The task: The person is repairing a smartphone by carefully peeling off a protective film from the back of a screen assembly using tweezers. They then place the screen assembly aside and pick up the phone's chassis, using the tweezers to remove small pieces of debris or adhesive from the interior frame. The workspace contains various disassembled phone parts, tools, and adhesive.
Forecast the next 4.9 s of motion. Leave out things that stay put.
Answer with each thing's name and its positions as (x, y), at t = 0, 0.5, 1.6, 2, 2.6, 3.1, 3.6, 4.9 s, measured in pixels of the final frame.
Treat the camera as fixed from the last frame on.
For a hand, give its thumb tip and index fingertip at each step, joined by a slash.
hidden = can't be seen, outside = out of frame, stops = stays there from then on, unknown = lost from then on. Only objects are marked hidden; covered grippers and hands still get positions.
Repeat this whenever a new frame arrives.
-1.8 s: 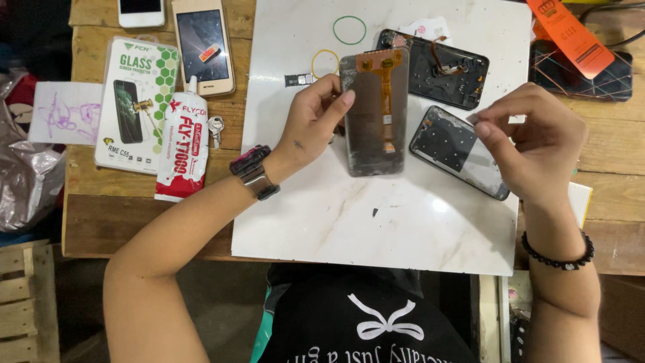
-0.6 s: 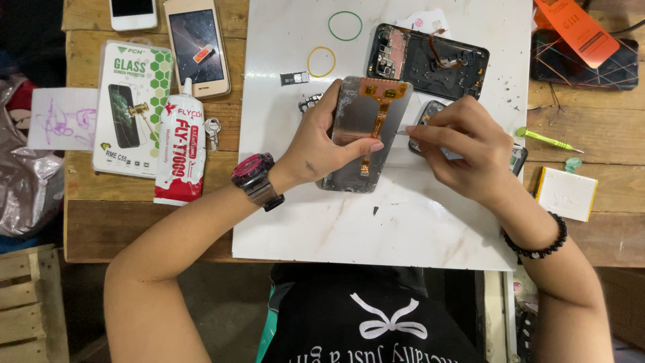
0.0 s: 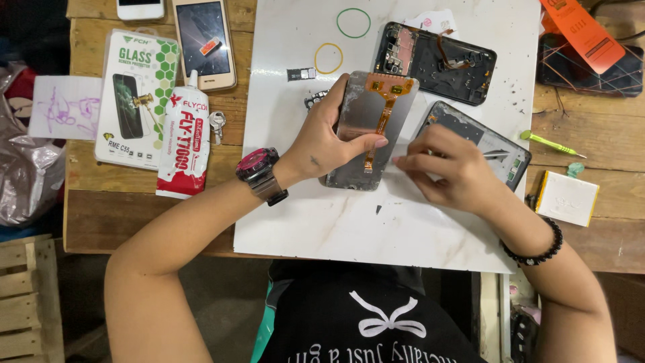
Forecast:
phone screen assembly with orange flex cable: (368, 131) (368, 128) (362, 121) (360, 120) (360, 117) (358, 114) (356, 113) (360, 117)
metal tweezers: (489, 155) (492, 159) (478, 161) (475, 160) (470, 164) (470, 165) (462, 162) (450, 172)
left hand: (386, 143)/(377, 91) (384, 141)/(375, 87) (378, 131)/(367, 79) (376, 128)/(363, 76) (375, 126)/(362, 74) (374, 121)/(358, 68) (372, 119)/(358, 70) (376, 123)/(363, 71)
right hand: (409, 169)/(398, 164) (408, 165)/(398, 162) (387, 180)/(395, 178) (392, 182)/(393, 177) (391, 181)/(387, 174) (390, 177)/(390, 172) (377, 175)/(379, 170) (365, 185)/(367, 179)

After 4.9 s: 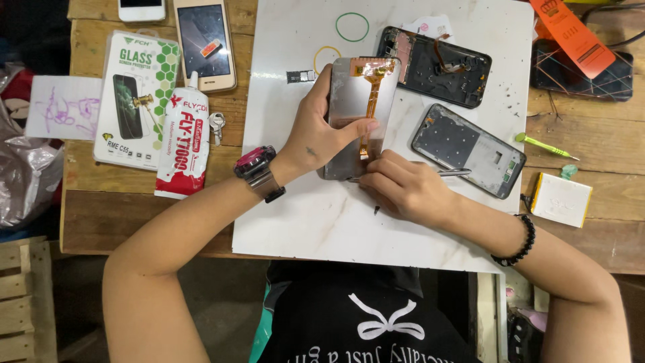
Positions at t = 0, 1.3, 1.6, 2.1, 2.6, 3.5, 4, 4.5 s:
phone screen assembly with orange flex cable: (360, 118) (393, 166) (393, 164) (393, 168) (367, 103) (323, 13) (318, 11) (324, 12)
metal tweezers: (448, 172) (530, 181) (533, 180) (553, 189) (600, 183) (584, 171) (596, 179) (602, 182)
left hand: (375, 123)/(363, 72) (388, 180)/(384, 158) (389, 180)/(384, 154) (398, 187)/(393, 148) (374, 129)/(372, 62) (325, 30)/outside (320, 30)/outside (329, 32)/outside
right hand: (365, 185)/(367, 179) (474, 174)/(471, 171) (469, 166)/(467, 164) (445, 157)/(443, 155) (494, 134)/(497, 130) (488, 124)/(491, 124) (471, 155)/(491, 123) (465, 201)/(486, 135)

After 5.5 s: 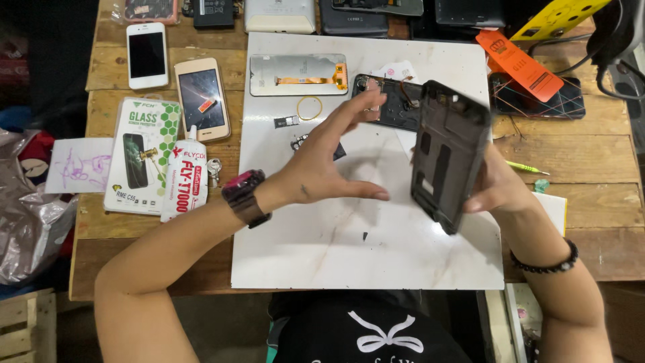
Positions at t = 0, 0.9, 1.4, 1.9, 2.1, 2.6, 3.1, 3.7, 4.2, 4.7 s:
black phone chassis with gray interior: (450, 156) (464, 161) (420, 162) (391, 176) (386, 180) (382, 187) (378, 184) (413, 228) (411, 228) (385, 178)
metal tweezers: hidden (521, 187) (438, 176) (427, 187) (438, 178) (445, 182) (447, 162) (440, 140) (445, 112) (465, 143)
left hand: (384, 200)/(374, 93) (411, 171)/(416, 138) (413, 208)/(398, 98) (402, 205)/(401, 109) (397, 203)/(391, 110) (390, 215)/(386, 121) (387, 212)/(376, 124) (388, 257)/(434, 242) (387, 257)/(439, 232) (388, 209)/(398, 120)
right hand: (469, 211)/(431, 132) (500, 188)/(423, 133) (432, 172)/(414, 156) (455, 147)/(416, 132) (486, 126)/(428, 118) (462, 124)/(423, 133) (465, 96)/(439, 103) (427, 111)/(420, 105) (431, 108)/(425, 104) (478, 110)/(445, 95)

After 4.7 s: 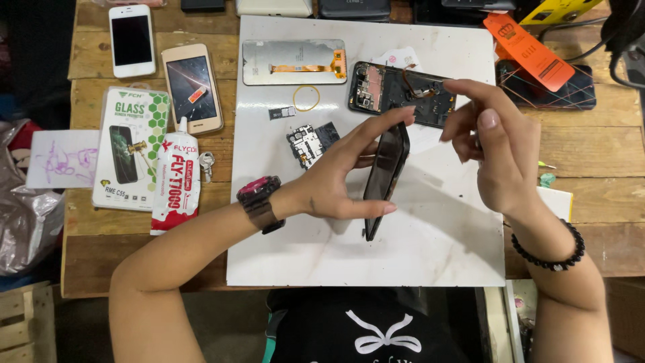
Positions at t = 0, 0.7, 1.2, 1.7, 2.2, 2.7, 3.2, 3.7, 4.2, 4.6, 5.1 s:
black phone chassis with gray interior: (386, 179) (387, 178) (388, 176) (390, 176) (392, 174) (394, 175) (394, 175) (393, 173) (389, 173) (383, 168) (382, 165)
metal tweezers: (474, 141) (472, 169) (541, 165) (462, 167) (461, 163) (461, 165) (462, 164) (464, 165) (482, 146) (462, 103) (449, 96)
small thin flex strip: hidden hidden hidden hidden (406, 175) (407, 178) (409, 178) (412, 180) (431, 160) (418, 98) (419, 97)
left hand: (389, 211)/(401, 116) (396, 208)/(405, 110) (396, 206)/(403, 108) (397, 205)/(403, 110) (398, 204)/(404, 110) (400, 205)/(406, 112) (400, 206)/(407, 112) (400, 205)/(405, 110) (392, 204)/(402, 110) (387, 196)/(394, 106) (385, 194)/(391, 102)
right hand: (490, 106)/(453, 86) (416, 164)/(418, 157) (427, 157)/(418, 155) (424, 164)/(424, 161) (418, 167)/(420, 163) (417, 171)/(425, 170) (415, 172)/(426, 169) (424, 173)/(435, 171) (447, 152)/(455, 147) (434, 98)/(446, 98) (427, 99)/(443, 96)

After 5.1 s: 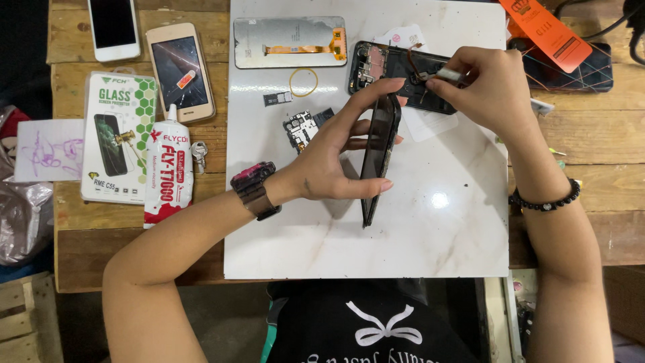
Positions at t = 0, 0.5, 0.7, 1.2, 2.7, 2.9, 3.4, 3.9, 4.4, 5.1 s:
black phone chassis with gray interior: (380, 158) (383, 161) (392, 156) (392, 165) (393, 166) (394, 161) (391, 154) (393, 158) (396, 162) (389, 148)
metal tweezers: (456, 78) (514, 78) (512, 96) (481, 125) (463, 160) (453, 155) (445, 142) (475, 137) (476, 134) (431, 145)
left hand: (383, 189)/(390, 89) (387, 197)/(397, 93) (398, 203)/(392, 81) (389, 202)/(381, 90) (360, 190)/(385, 123) (361, 186)/(386, 118) (356, 179)/(378, 109) (362, 196)/(378, 107) (368, 207)/(382, 112) (351, 189)/(375, 113)
right hand: (431, 81)/(449, 78) (508, 52)/(524, 16) (533, 58)/(538, 42) (476, 130)/(484, 116) (414, 147)/(437, 132) (411, 142)/(433, 130) (407, 132)/(430, 120) (431, 137)/(449, 115) (423, 140)/(445, 118) (402, 134)/(428, 137)

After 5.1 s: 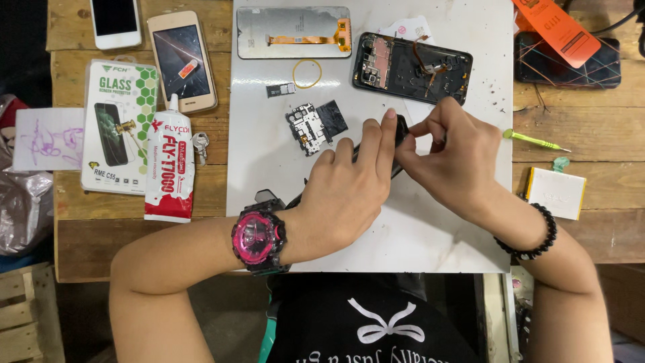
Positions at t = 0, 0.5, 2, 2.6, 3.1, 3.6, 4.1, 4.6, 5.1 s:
black phone chassis with gray interior: (397, 146) (397, 146) (410, 139) (420, 147) (422, 161) (420, 166) (416, 160) (414, 156) (364, 156)
metal tweezers: (439, 144) (468, 126) (485, 156) (516, 181) (519, 202) (523, 151) (513, 162) (497, 160) (452, 138)
left hand: (356, 188)/(383, 110) (368, 191)/(379, 100) (363, 152)/(397, 103) (375, 154)/(402, 118) (366, 162)/(399, 123) (374, 167)/(405, 125) (364, 170)/(398, 122) (368, 174)/(399, 125) (362, 155)/(392, 106)
right hand: (410, 132)/(436, 135) (422, 126)/(464, 110) (430, 134)/(456, 138) (442, 153)/(488, 163) (437, 164)/(494, 172) (452, 163)/(505, 148) (438, 143)/(467, 114) (431, 146)/(455, 125) (410, 121)/(438, 126)

